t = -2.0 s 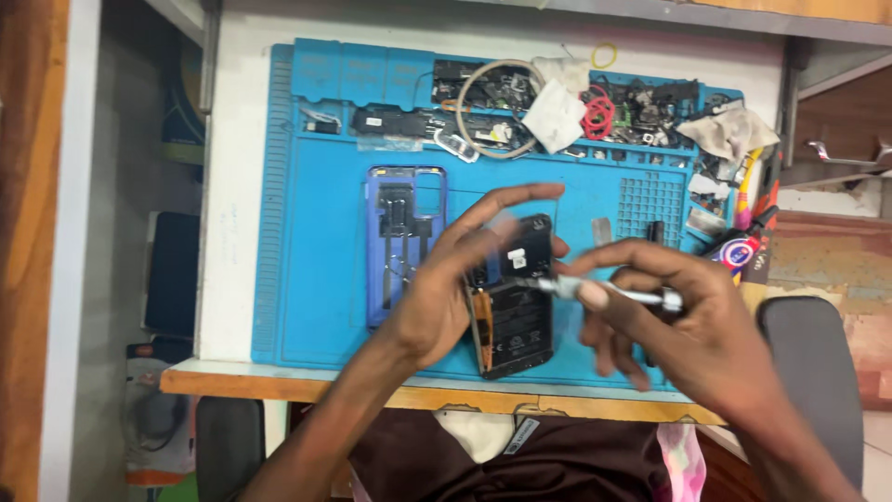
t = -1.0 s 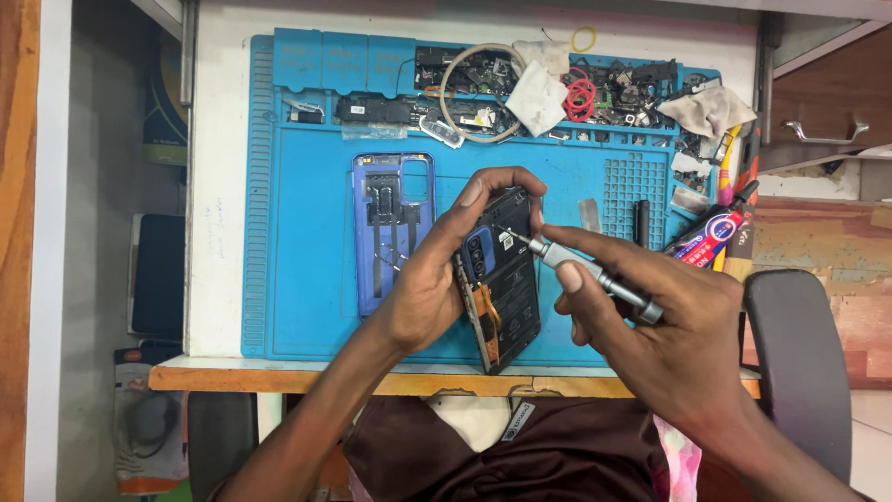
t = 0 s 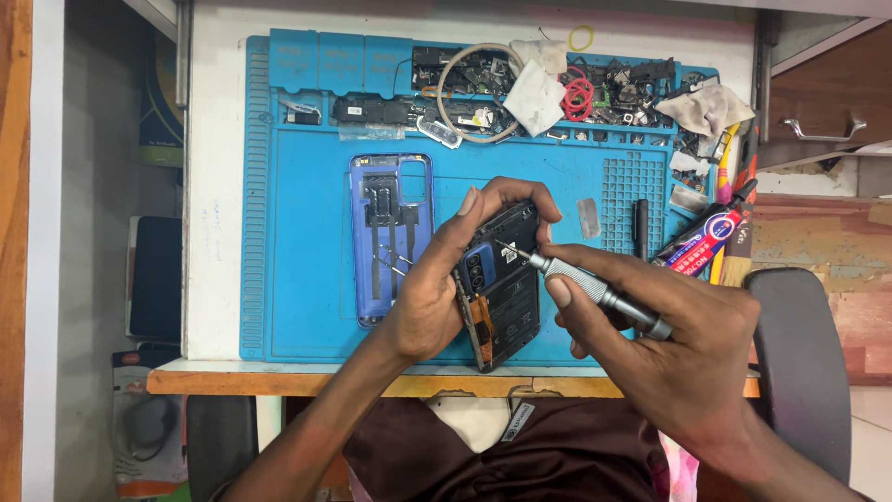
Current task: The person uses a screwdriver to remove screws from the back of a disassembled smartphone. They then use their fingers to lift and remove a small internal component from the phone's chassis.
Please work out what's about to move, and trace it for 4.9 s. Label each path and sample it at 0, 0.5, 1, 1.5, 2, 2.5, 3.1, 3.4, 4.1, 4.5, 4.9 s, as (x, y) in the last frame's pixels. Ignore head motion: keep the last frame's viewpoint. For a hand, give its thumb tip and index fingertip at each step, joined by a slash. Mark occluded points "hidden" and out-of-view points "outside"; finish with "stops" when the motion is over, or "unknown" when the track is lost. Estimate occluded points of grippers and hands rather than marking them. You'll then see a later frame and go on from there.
black smartphone with exposed battery: (499, 287) (511, 302) (513, 297) (487, 282) (464, 267) (467, 263) (468, 266) (471, 264) (472, 267) (481, 262) (467, 262)
silver precision screwdriver: (591, 289) (611, 333) (563, 321) (494, 246) (486, 224) (480, 207) (492, 210) (495, 210) (503, 211) (507, 212) (480, 204)
left hand: (463, 190)/(542, 221) (460, 260)/(561, 271) (483, 235)/(548, 268) (413, 182)/(535, 189) (398, 185)/(464, 182) (405, 182)/(466, 166) (419, 188)/(461, 164) (423, 188)/(476, 180) (431, 179)/(470, 184) (431, 177)/(491, 183) (418, 170)/(480, 173)
right hand: (556, 286)/(557, 244) (579, 334)/(566, 326) (558, 349)/(557, 313) (502, 266)/(534, 273) (499, 232)/(460, 189) (499, 211)/(484, 180) (467, 223)/(488, 174) (539, 236)/(484, 171) (500, 209)/(481, 181) (512, 204)/(530, 205) (490, 197)/(542, 206)

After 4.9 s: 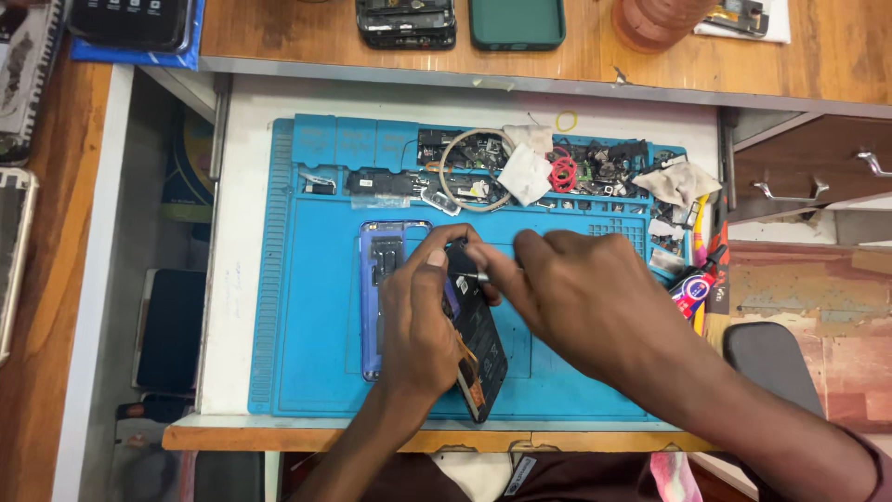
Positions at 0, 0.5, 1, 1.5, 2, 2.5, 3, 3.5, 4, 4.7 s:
black smartphone with exposed battery: (472, 332) (469, 332) (469, 338) (467, 335) (461, 335) (463, 335) (461, 333) (464, 333) (489, 339) (492, 330)
silver precision screwdriver: (484, 278) (487, 279) (492, 281) (484, 278) (476, 276) (476, 277) (477, 277) (476, 287) (590, 251) (544, 256)
left hand: (431, 254)/(483, 252) (441, 257)/(462, 248) (448, 262)/(465, 253) (442, 259)/(458, 243) (438, 271)/(439, 250) (444, 266)/(443, 249) (428, 264)/(439, 247) (422, 251)/(470, 258) (450, 232)/(524, 237) (496, 286)/(480, 244)
right hand: (492, 273)/(537, 280) (488, 280)/(513, 271) (484, 276)/(503, 250) (474, 286)/(492, 266) (474, 278)/(492, 259) (469, 275)/(496, 258) (454, 282)/(481, 257) (454, 305)/(474, 259) (549, 266)/(554, 236) (521, 268)/(519, 236)

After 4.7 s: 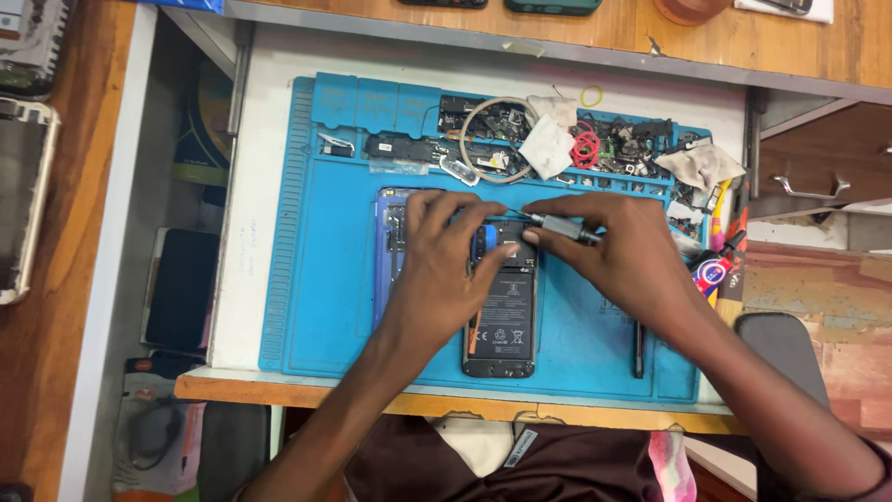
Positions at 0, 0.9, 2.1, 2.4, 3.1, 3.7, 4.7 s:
silver precision screwdriver: (562, 226) (538, 208) (528, 213) hidden hidden hidden hidden
left hand: (512, 253)/(498, 209) (505, 257)/(496, 211) (475, 238)/(516, 193) (473, 234)/(501, 213) (505, 224)/(509, 217) (488, 228)/(510, 221) (504, 224)/(507, 213)
right hand: (538, 238)/(538, 205) (533, 217)/(530, 151) (513, 167)/(498, 138) (425, 131)/(417, 87) (427, 132)/(434, 90) (433, 131)/(440, 88) (440, 138)/(445, 103)

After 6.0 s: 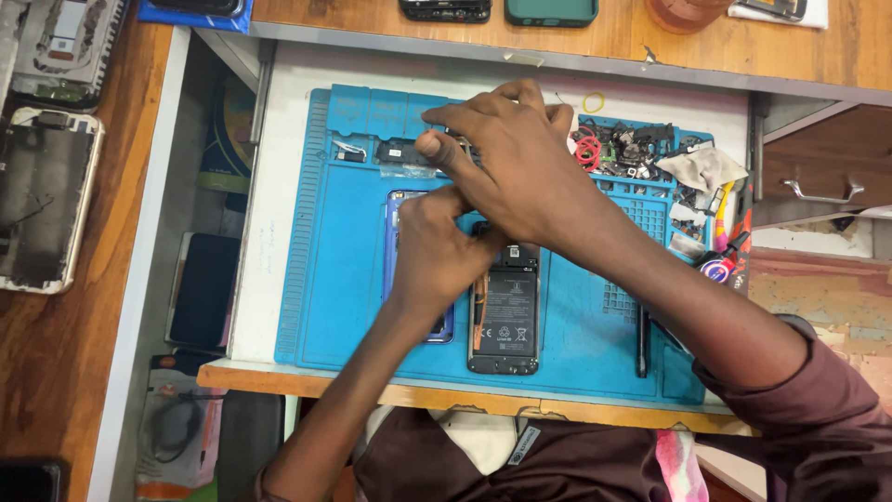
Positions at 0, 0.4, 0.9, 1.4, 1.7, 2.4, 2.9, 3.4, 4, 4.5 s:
left hand: (497, 227)/(488, 215) (507, 230)/(495, 212) (496, 230)/(507, 225) (501, 221)/(503, 211) (499, 225)/(507, 222) (497, 230)/(504, 220) (489, 221)/(478, 220) (503, 227)/(494, 213) stops
right hand: (430, 143)/(434, 118) (428, 140)/(435, 112) (433, 144)/(444, 118) (439, 143)/(446, 123) (434, 138)/(446, 115) (432, 150)/(440, 129) (437, 152)/(444, 129) (429, 150)/(440, 126) (432, 139)/(444, 127) (429, 151)/(439, 145)

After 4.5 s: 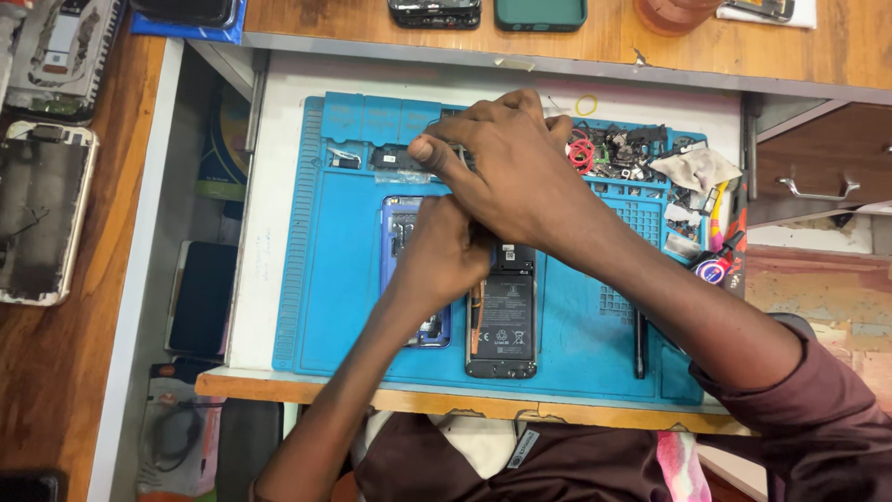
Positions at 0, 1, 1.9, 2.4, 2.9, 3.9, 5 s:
silver precision screwdriver: hidden hidden hidden hidden (470, 176) (494, 179) (476, 211)
left hand: (489, 232)/(495, 218) (493, 224)/(490, 214) (502, 232)/(486, 217) (508, 235)/(496, 218) (487, 202)/(434, 149) (467, 201)/(467, 195) (453, 236)/(449, 212)
right hand: (421, 156)/(432, 149) (424, 145)/(439, 131) (409, 156)/(422, 145) (407, 127)/(435, 141) (475, 232)/(440, 147) (503, 187)/(494, 128) (488, 225)/(469, 186)

